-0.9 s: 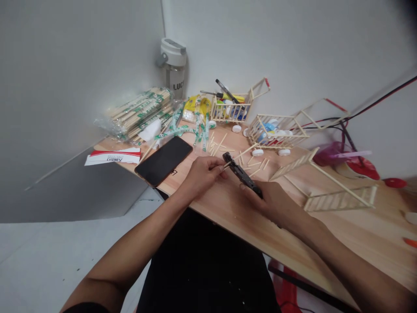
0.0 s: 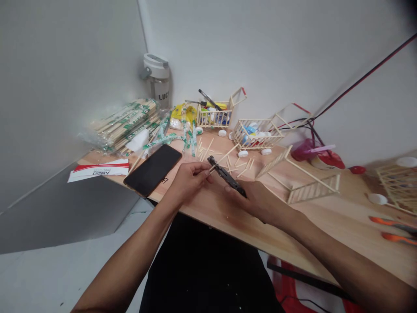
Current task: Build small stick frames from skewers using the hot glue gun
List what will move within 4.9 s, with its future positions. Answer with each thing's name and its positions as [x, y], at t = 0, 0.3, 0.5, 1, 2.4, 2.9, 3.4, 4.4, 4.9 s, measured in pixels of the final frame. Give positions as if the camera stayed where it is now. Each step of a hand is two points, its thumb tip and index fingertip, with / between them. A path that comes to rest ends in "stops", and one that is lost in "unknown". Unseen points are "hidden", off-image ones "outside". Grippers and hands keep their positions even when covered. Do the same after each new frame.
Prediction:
black cutting pliers: [225, 176] [225, 175] [224, 174] [224, 176] [227, 176] [225, 175] [238, 175] hidden hidden
wooden skewer piece: [210, 170] [210, 170] [210, 170] [210, 170] [210, 171] [209, 170] [208, 168] [217, 150] [225, 143]
left hand: [212, 172]/[215, 172] [211, 172]/[214, 174] [210, 172]/[214, 172] [210, 172]/[214, 173] [212, 173]/[214, 173] [211, 173]/[213, 172] [211, 172]/[211, 171] [222, 150]/[216, 144] [232, 146]/[227, 143]
right hand: [227, 189]/[236, 198] [227, 188]/[236, 199] [226, 189]/[236, 199] [226, 189]/[234, 199] [229, 188]/[237, 199] [228, 187]/[235, 196] [239, 187]/[251, 205] unknown

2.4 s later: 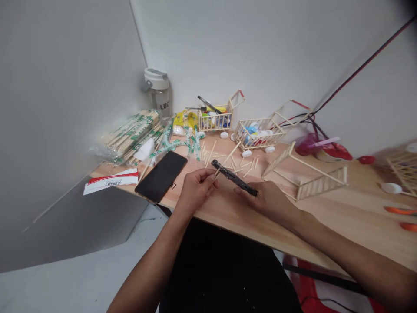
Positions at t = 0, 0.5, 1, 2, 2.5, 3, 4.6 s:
black cutting pliers: [233, 177] [232, 176] [245, 176] hidden hidden hidden [361, 201]
wooden skewer piece: [216, 174] [215, 173] [215, 171] [222, 152] [229, 145] [300, 134] [317, 144]
left hand: [219, 175]/[220, 176] [218, 175]/[219, 174] [218, 174]/[218, 174] [227, 152]/[220, 147] [236, 147]/[231, 145] [293, 133]/[307, 131] [297, 136]/[307, 136]
right hand: [236, 189]/[245, 199] [235, 187]/[244, 197] [246, 187]/[261, 204] unknown

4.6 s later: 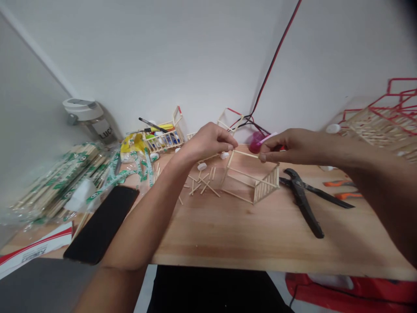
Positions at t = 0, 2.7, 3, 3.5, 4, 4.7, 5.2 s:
wooden skewer piece: [248, 154] hidden [285, 161] [250, 171] [247, 174] stops
left hand: [231, 150]/[238, 148] [227, 152]/[235, 146] [229, 170]/[232, 156] [238, 182]/[233, 160] [237, 180]/[234, 162] stops

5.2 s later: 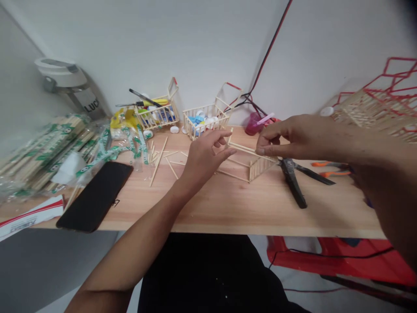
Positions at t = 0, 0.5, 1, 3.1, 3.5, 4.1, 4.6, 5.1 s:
black cutting pliers: [292, 175] [292, 175] [292, 175] hidden [260, 209] [222, 198] [211, 192] [211, 193]
wooden skewer piece: [244, 148] [244, 148] [255, 148] [215, 190] [212, 187] [193, 188] [187, 186] [188, 187]
left hand: [233, 151]/[232, 135] [234, 151]/[233, 135] [239, 148]/[240, 130] [220, 186]/[221, 185] [210, 193]/[218, 191] [188, 196]/[201, 184] [184, 194]/[195, 185] [186, 194]/[193, 186]
right hand: [259, 153]/[267, 157] [260, 153]/[268, 156] [273, 155]/[280, 158] unknown

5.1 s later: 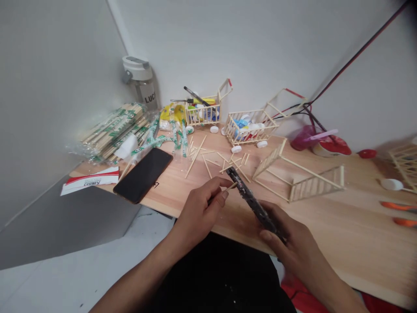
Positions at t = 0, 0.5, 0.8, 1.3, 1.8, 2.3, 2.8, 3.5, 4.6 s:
black cutting pliers: [251, 200] [252, 200] [247, 194] [240, 184] [240, 182] [237, 181] [230, 179] [222, 177] [237, 179]
wooden skewer piece: [231, 187] [230, 185] [225, 182] [220, 172] [220, 169] [218, 167] [211, 167] [203, 167] [208, 170]
left hand: [228, 193]/[234, 187] [226, 192]/[236, 185] [224, 188]/[232, 180] [216, 179]/[226, 170] [214, 176]/[227, 166] [210, 176]/[222, 165] [205, 175]/[215, 166] [199, 174]/[206, 166] [209, 172]/[213, 176]
right hand: [258, 227]/[254, 205] [255, 225]/[254, 208] [251, 219]/[253, 208] [241, 205]/[248, 210] [239, 202]/[248, 207] [236, 200]/[243, 205] [231, 197]/[239, 203] [224, 195]/[238, 203] [237, 198]/[246, 204]

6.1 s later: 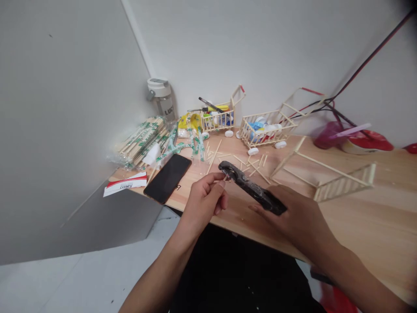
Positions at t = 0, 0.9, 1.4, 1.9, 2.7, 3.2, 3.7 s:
black cutting pliers: [251, 188] [267, 222] hidden hidden outside stops
wooden skewer piece: [223, 180] [207, 165] [257, 138] [264, 156] [300, 173] [291, 149] [312, 143]
unfinished wooden stick frame: [321, 171] [321, 171] [321, 171] [321, 171] [345, 174] [332, 170] [357, 165]
left hand: [226, 181]/[229, 182] [210, 170]/[210, 172] [261, 145]/[260, 142] [274, 167]/[277, 159] [308, 181]/[306, 185] [304, 157]/[310, 149] [332, 166]/[336, 154]
right hand: [252, 204]/[268, 204] [282, 240]/[284, 222] unknown

